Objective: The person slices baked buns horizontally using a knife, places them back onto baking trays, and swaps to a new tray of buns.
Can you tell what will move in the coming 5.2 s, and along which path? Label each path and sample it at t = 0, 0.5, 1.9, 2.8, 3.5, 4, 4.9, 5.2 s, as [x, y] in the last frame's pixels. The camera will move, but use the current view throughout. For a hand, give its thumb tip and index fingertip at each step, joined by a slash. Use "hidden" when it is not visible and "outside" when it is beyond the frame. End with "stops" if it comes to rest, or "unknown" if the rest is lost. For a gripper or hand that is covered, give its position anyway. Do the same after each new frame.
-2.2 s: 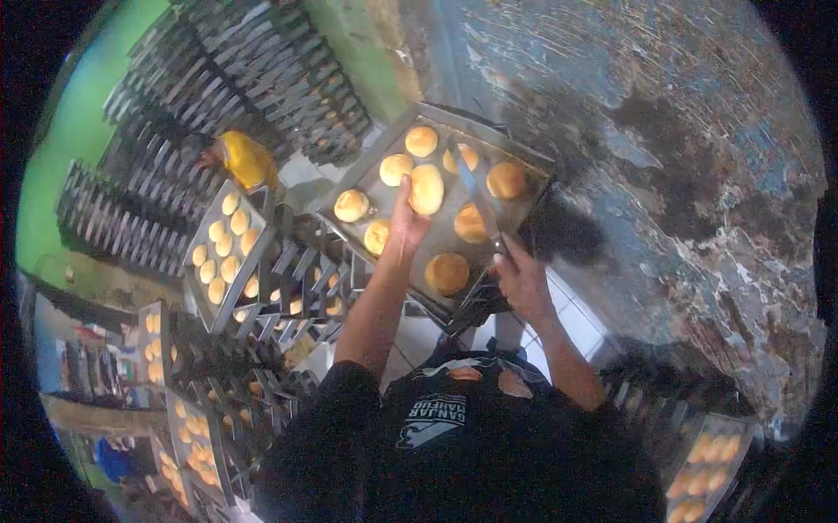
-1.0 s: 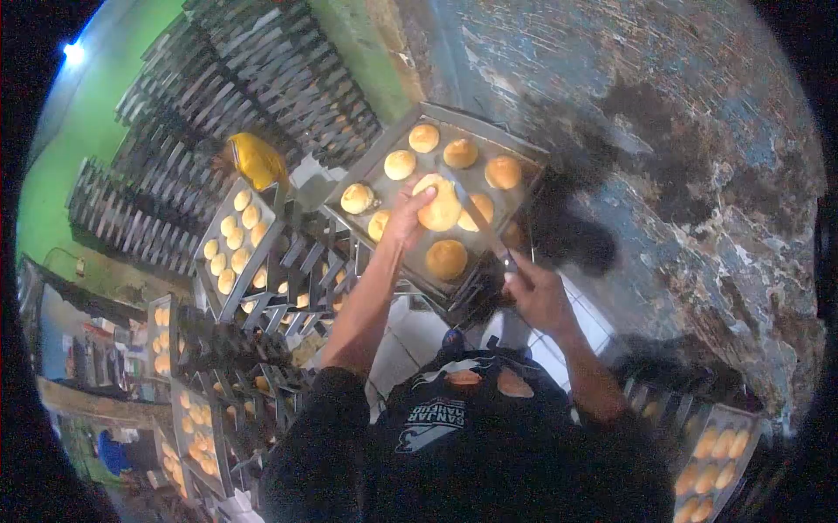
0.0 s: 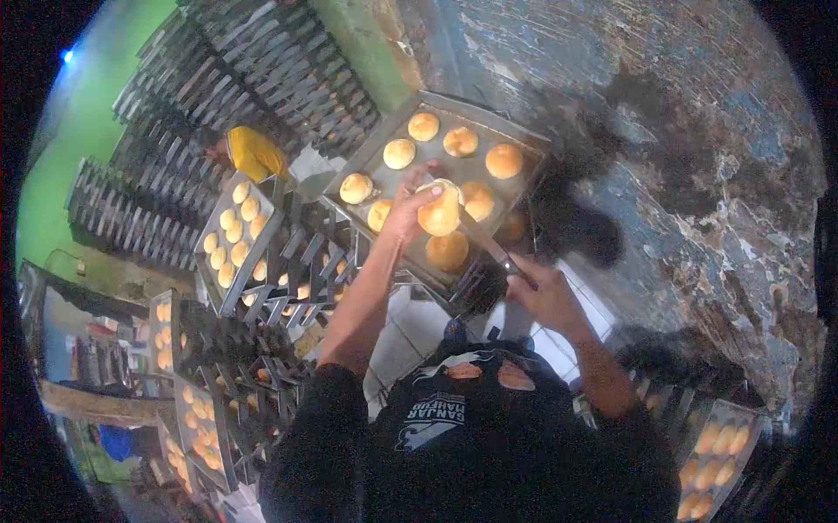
long knife: [483, 239] [480, 230] [517, 239] [449, 194] [461, 204] [464, 187] [471, 224] [474, 227]
round golden bun: [439, 208] [458, 211] [438, 188] stops
round golden bun: [399, 153] [399, 153] [401, 154] [409, 165] [422, 171] [442, 185] [432, 198] [421, 193]
left hand: [444, 189]/[442, 166] [453, 188]/[451, 172] [389, 146]/[377, 151] [382, 150]/[407, 144] [398, 150]/[414, 146] [432, 167]/[438, 162] [432, 178]/[430, 168] [422, 176]/[423, 155]
right hand: [509, 276]/[507, 252] [496, 257]/[495, 236] [529, 289]/[523, 290] [476, 248]/[476, 223] [486, 251]/[486, 228] [483, 228]/[482, 201] [497, 269]/[493, 244] [510, 271]/[499, 245]

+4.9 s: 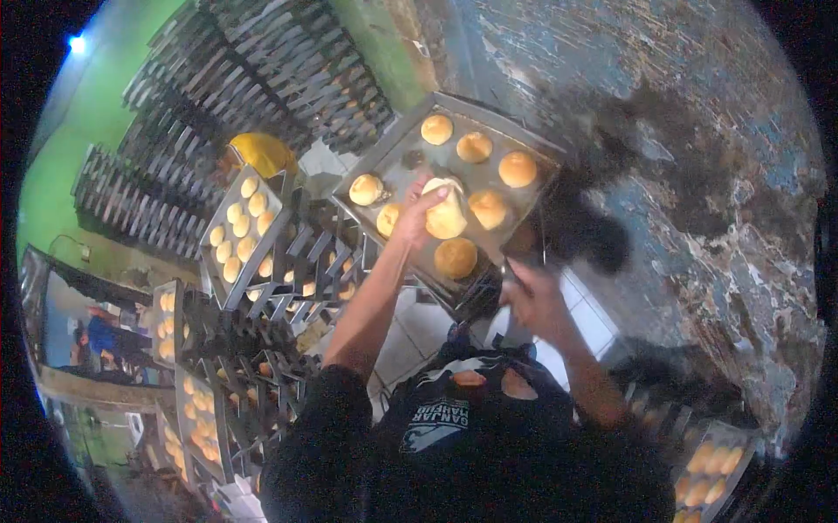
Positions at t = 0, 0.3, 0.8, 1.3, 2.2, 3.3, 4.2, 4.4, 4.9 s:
long knife: [483, 238] [485, 241] [471, 216] [463, 229] [441, 207] [516, 190] [489, 189] [495, 201] [494, 213]
round golden bun: [444, 208] [433, 203] [453, 202] [433, 194] [432, 179] [408, 163] stops
round golden bun: [436, 129] [436, 129] [436, 129] [436, 129] [436, 129] [446, 129] [454, 184] [449, 183] [455, 202]
left hand: [445, 189]/[443, 177] [436, 186]/[437, 163] [453, 181]/[451, 163] [427, 174]/[428, 162] [406, 161]/[424, 158] [451, 123]/[443, 116] [436, 161]/[448, 155] [436, 162]/[446, 154] [452, 182]/[452, 169]
right hand: [507, 285]/[504, 259] [520, 288]/[510, 261] [489, 257]/[488, 235] [489, 276]/[489, 256] [455, 238]/[460, 225] [513, 229]/[514, 232] [511, 247]/[515, 221] [524, 248]/[525, 221] [519, 262]/[524, 234]

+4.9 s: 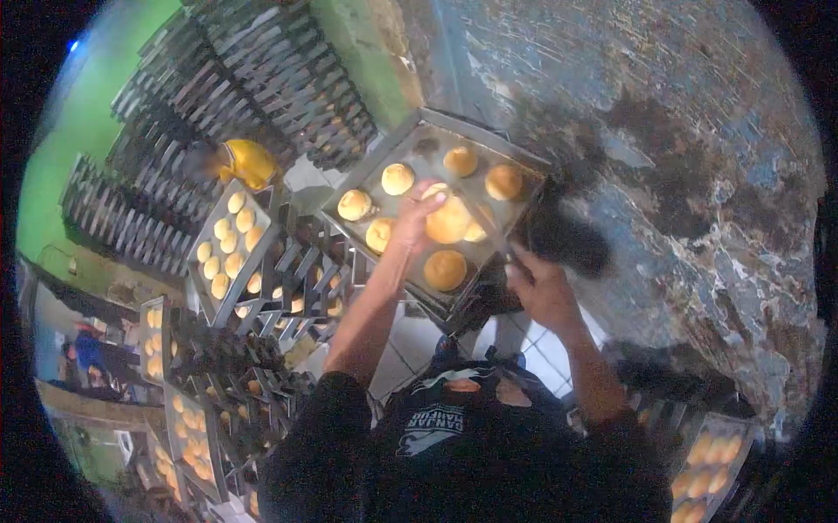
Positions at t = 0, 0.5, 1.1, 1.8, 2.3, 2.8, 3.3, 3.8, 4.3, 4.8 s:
long knife: [484, 224] [481, 217] [474, 228] [470, 241] [460, 237] [446, 217] [489, 257] [518, 252] [497, 174] [482, 199]
round golden bun: [445, 214] [449, 213] [449, 220] [453, 226] [439, 213] [432, 197] [407, 150] stops
round golden bun: [460, 161] [460, 161] [460, 161] [460, 161] [460, 161] [460, 161] [460, 161] [464, 165] [451, 166] [441, 172]
left hand: [443, 195]/[442, 183] [445, 192]/[445, 175] [446, 196]/[443, 176] [449, 200]/[444, 181] [430, 184]/[431, 173] [409, 174]/[425, 176] [375, 132]/[390, 136] [472, 155]/[458, 147] [431, 152]/[447, 151] [413, 159]/[432, 152]
right hand: [510, 270]/[514, 243] [502, 262]/[506, 237] [491, 268]/[495, 242] [481, 269]/[484, 246] [476, 266]/[480, 245] [450, 237]/[458, 217] [502, 301]/[506, 286] [528, 307]/[531, 289] [510, 234]/[516, 211] [500, 247]/[502, 219]

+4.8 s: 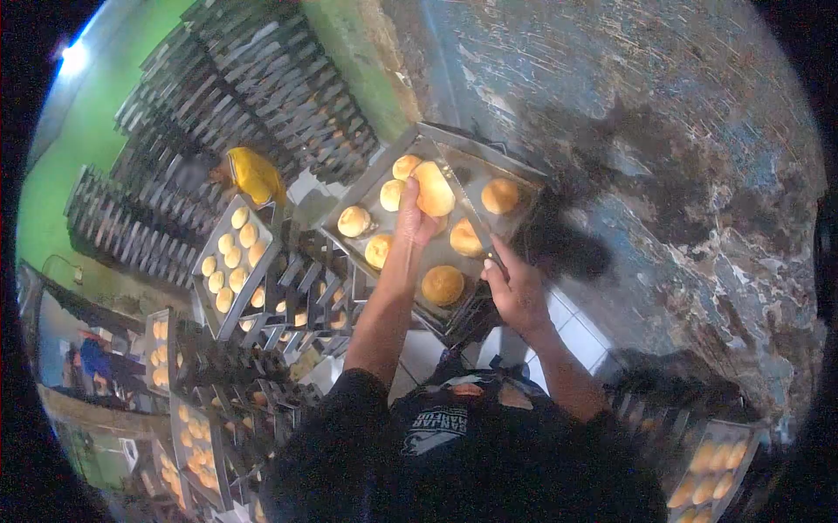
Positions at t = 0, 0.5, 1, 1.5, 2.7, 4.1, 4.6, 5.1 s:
long knife: [473, 217] [488, 224] [481, 230] [487, 224] [482, 249] [470, 240] [468, 233] [470, 233]
round golden bun: [433, 190] [456, 211] [434, 209] [461, 225] [443, 224] [447, 204] [448, 193] [450, 176]
left hand: [407, 178]/[426, 169] [442, 201]/[451, 178] [427, 201]/[435, 181] [455, 218]/[462, 198] [442, 202]/[445, 180] [422, 186]/[442, 184] [425, 185]/[445, 179] [429, 168]/[448, 170]
right hand: [491, 264]/[493, 236] [505, 262]/[507, 234] [516, 280]/[516, 252] [511, 271]/[510, 242] [512, 292]/[510, 266] [483, 278]/[485, 254] [475, 262]/[477, 241] [475, 255]/[480, 235]

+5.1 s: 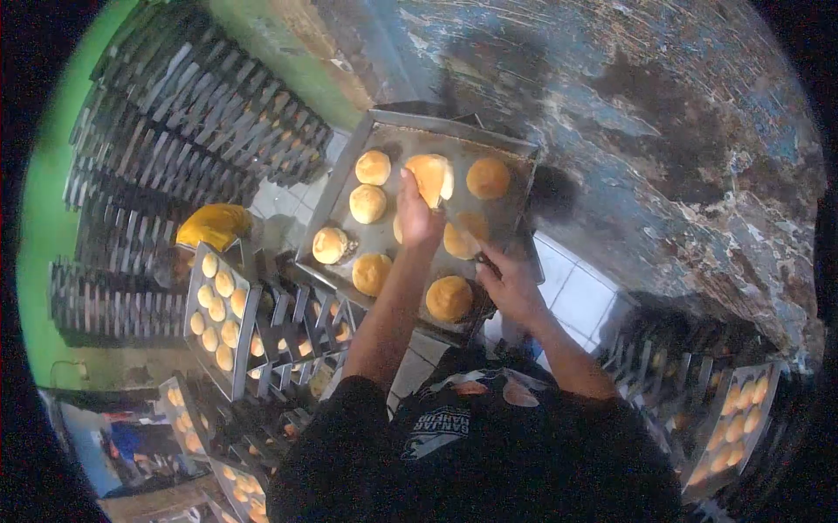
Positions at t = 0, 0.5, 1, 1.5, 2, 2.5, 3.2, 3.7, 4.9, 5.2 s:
long knife: [469, 242] [513, 248] [559, 256] [582, 254] [510, 225] [516, 231] [513, 241] [512, 208] [521, 253] [527, 257]
round golden bun: [429, 179] [410, 160] stops
round golden bun: [487, 178] [487, 178] [487, 178] [504, 184] [463, 208] [484, 228] [480, 231] [499, 234] [500, 255] [489, 242]
left hand: [401, 173]/[424, 167] [375, 139]/[383, 143] [442, 158]/[431, 132] [510, 200]/[489, 167] [417, 193]/[450, 176] [445, 203]/[471, 188] [438, 201]/[462, 189] [454, 202]/[481, 190] [466, 207]/[470, 197] [465, 200]/[457, 175]
right hand: [481, 268]/[481, 242] [540, 301]/[536, 274] [575, 306]/[575, 278] [594, 313]/[595, 283] [537, 289]/[537, 253] [540, 303]/[540, 265] [536, 307]/[537, 273] [535, 281]/[537, 240] [541, 310]/[539, 276] [549, 309]/[549, 274]

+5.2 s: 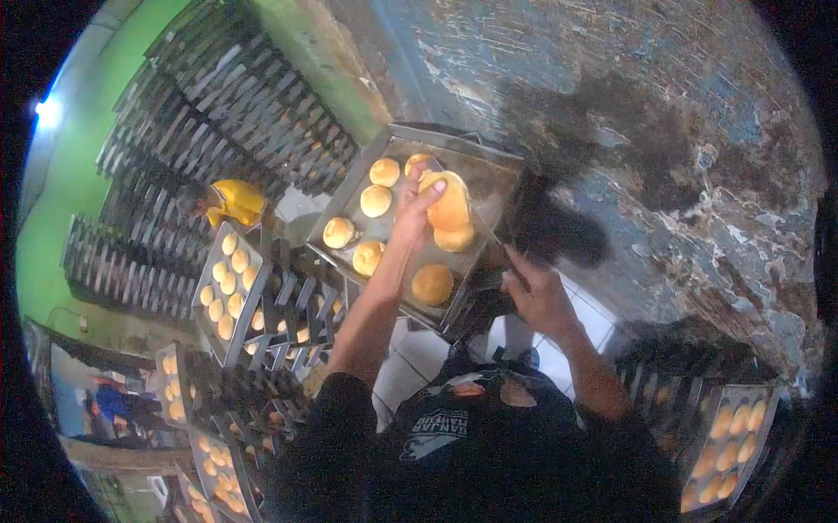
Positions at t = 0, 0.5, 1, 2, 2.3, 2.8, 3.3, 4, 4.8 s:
long knife: [487, 229] [489, 218] [495, 226] [501, 250] [565, 295] [602, 389] [678, 485] outside outside
round golden bun: [445, 200] [465, 203] [469, 198] [461, 187] [471, 179] [504, 215] [554, 277] stops
round golden bun: hidden hidden hidden hidden hidden [687, 496] [687, 496] [682, 507] [725, 486]
left hand: [438, 179]/[437, 163] [467, 188]/[458, 158] [457, 172]/[453, 155] [441, 164]/[452, 162] [452, 154]/[443, 149] [523, 193]/[519, 167] [688, 456]/[698, 444] [677, 520]/[697, 502] [741, 479]/[740, 476]
right hand: [506, 276]/[507, 247] [506, 255]/[504, 228] [512, 268]/[511, 242] [522, 288]/[522, 264] [566, 346]/[571, 328] [568, 425]/[578, 415] [637, 519]/[644, 511] outside outside

